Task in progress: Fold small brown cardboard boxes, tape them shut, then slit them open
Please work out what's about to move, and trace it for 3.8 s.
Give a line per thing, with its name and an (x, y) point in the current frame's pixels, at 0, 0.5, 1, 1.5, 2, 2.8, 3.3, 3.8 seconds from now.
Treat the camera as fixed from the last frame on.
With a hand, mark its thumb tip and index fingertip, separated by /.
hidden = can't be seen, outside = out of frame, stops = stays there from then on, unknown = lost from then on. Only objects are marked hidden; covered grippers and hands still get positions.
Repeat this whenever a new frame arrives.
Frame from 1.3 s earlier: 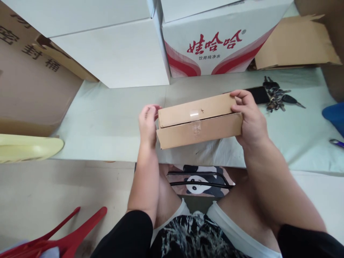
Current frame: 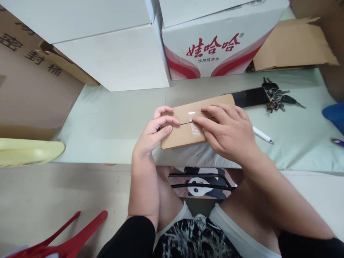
small brown cardboard box: (197, 122) (198, 120) (200, 119) (202, 118) (207, 117) (209, 130) (206, 131) (206, 131)
white pen-shaped cutter: (259, 133) (259, 133) (259, 133) (245, 123) (248, 121) (259, 114) (251, 115) (253, 118)
left hand: (174, 127)/(178, 126) (174, 122)/(180, 117) (185, 124)/(192, 122) (183, 121)/(194, 117) (188, 120)/(198, 116) (203, 134)/(209, 127) stops
right hand: (203, 127)/(192, 118) (204, 123)/(193, 113) (202, 124)/(197, 113) (240, 127)/(246, 122) unknown

